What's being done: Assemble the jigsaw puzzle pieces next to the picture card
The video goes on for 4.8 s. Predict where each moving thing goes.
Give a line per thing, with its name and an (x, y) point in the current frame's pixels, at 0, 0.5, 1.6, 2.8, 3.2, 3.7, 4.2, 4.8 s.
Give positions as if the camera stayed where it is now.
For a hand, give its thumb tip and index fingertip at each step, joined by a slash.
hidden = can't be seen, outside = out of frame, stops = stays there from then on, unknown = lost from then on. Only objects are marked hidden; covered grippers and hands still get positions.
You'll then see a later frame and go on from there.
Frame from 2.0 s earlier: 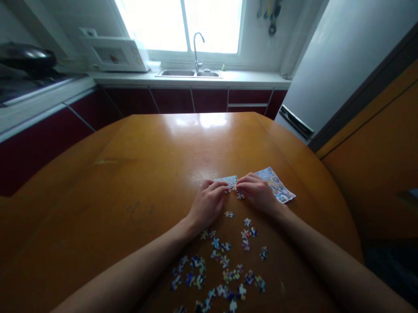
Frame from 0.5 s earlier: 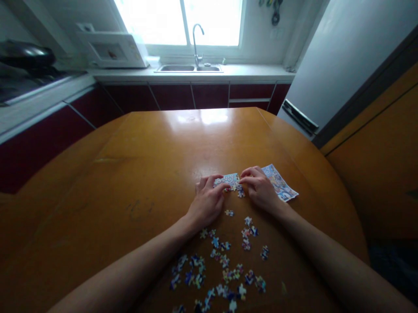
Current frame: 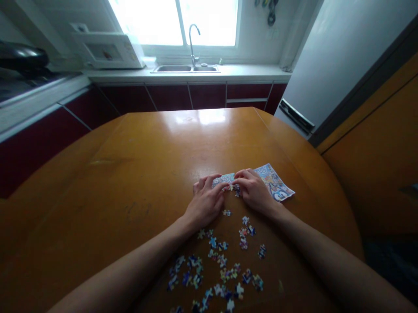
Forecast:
pale yellow-green jigsaw piece: (201, 234) (201, 234) (201, 234) (201, 234) (201, 234) (201, 234) (200, 239) (210, 216)
left hand: (222, 193)/(230, 186) (222, 192)/(228, 188) (204, 187)/(211, 178) (200, 181)/(205, 182) stops
right hand: (241, 183)/(232, 187) (240, 186)/(230, 189) (238, 187)/(229, 190) (250, 194)/(242, 196) (235, 205)/(231, 205) (206, 238)/(207, 226) (202, 241)/(200, 237) (212, 215)/(209, 220)

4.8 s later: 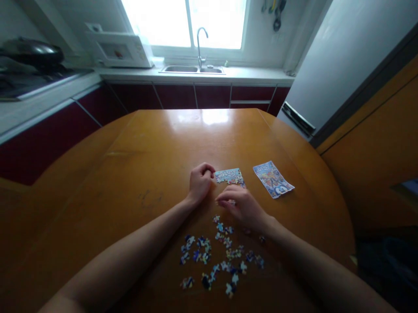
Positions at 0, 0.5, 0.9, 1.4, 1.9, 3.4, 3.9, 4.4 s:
pale yellow-green jigsaw piece: (217, 202) (225, 180) stops
left hand: (210, 172)/(214, 174) (210, 174)/(215, 174) (210, 173)/(215, 175) (211, 173)/(215, 175) (211, 173)/(216, 175) (213, 175)/(220, 178) (214, 177)/(221, 181) (216, 177)/(222, 182)
right hand: (220, 202)/(216, 206) (228, 181)/(224, 181) (229, 178)/(227, 180) (227, 184)/(226, 184) (230, 183)/(224, 185) (232, 183)/(224, 185) stops

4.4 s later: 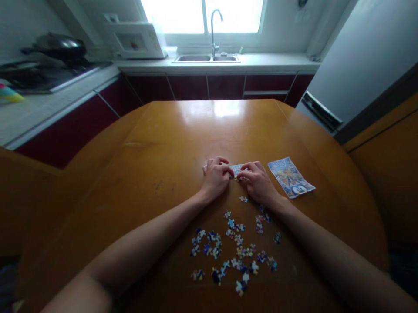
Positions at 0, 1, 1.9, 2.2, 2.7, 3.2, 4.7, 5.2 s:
blue-green jigsaw piece: (218, 237) (218, 237) (219, 238) (219, 237) (220, 236) (238, 178) (234, 175) (233, 175)
left hand: (227, 171)/(234, 177) (224, 167)/(231, 172) (224, 167)/(230, 171) (224, 166)/(230, 171) (224, 166)/(230, 171) (225, 167)/(230, 171) (229, 170)/(235, 171) (227, 170)/(235, 168)
right hand: (247, 179)/(237, 180) (233, 204)/(227, 206) (221, 246)/(223, 237) (221, 245)/(222, 236) (221, 243)/(223, 236) (240, 177)/(239, 178) (244, 179)/(236, 176) (252, 175)/(241, 170)

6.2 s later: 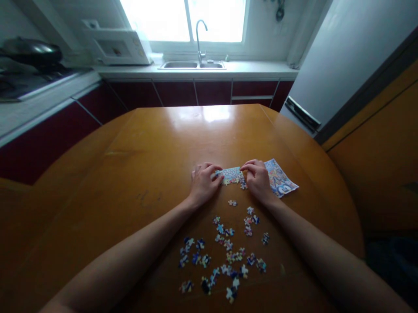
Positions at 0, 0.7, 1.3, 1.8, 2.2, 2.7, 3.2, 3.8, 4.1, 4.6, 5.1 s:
left hand: (222, 175)/(222, 172) (222, 175)/(221, 172) (217, 171)/(221, 171) (221, 179)/(230, 178) (222, 182)/(233, 180) (224, 181)/(233, 181) (217, 179)/(228, 176) (217, 179)/(228, 176) stops
right hand: (249, 170)/(240, 172) (246, 170)/(238, 169) (268, 157)/(263, 147) (256, 189)/(248, 183) (251, 193)/(240, 183) (252, 193)/(241, 183) (255, 186)/(249, 189) (253, 190)/(251, 195) stops

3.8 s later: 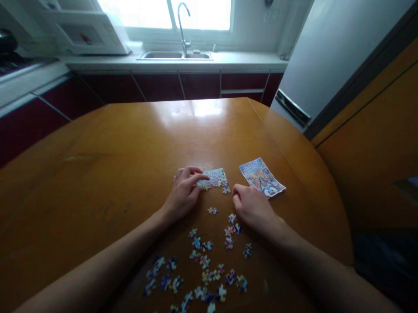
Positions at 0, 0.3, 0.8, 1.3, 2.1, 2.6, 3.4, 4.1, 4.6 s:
pale multicolored jigsaw piece: (212, 210) (212, 210) (212, 210) (212, 210) (212, 210) (212, 210) (212, 214) (221, 184) (222, 185)
left hand: (196, 184)/(209, 181) (197, 184)/(209, 182) (195, 182)/(206, 182) (195, 181)/(205, 183) (195, 182)/(205, 183) (195, 182)/(205, 183) (196, 182)/(206, 183) (203, 189)/(213, 186) (205, 190)/(217, 189)
right hand: (237, 196)/(235, 200) (237, 195)/(234, 199) (238, 196)/(235, 201) (238, 196)/(234, 203) (237, 202)/(234, 207) (217, 213)/(217, 215) (218, 213)/(215, 215) (226, 184)/(223, 186) (229, 183)/(222, 184)

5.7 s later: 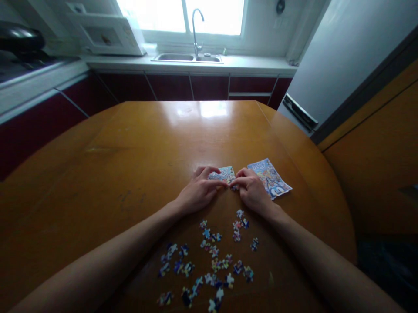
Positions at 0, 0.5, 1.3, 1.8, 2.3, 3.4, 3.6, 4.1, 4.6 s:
left hand: (218, 187)/(227, 187) (216, 186)/(227, 186) (208, 179)/(219, 176) (207, 178)/(217, 177) (206, 178)/(215, 178) (207, 178)/(216, 179) stops
right hand: (240, 185)/(229, 189) (240, 184)/(229, 188) (238, 182)/(229, 184) (235, 184)/(226, 187) (239, 182)/(230, 183) (240, 182)/(231, 183) (239, 183)/(231, 184) (218, 237)/(215, 246) (216, 271)/(221, 271)

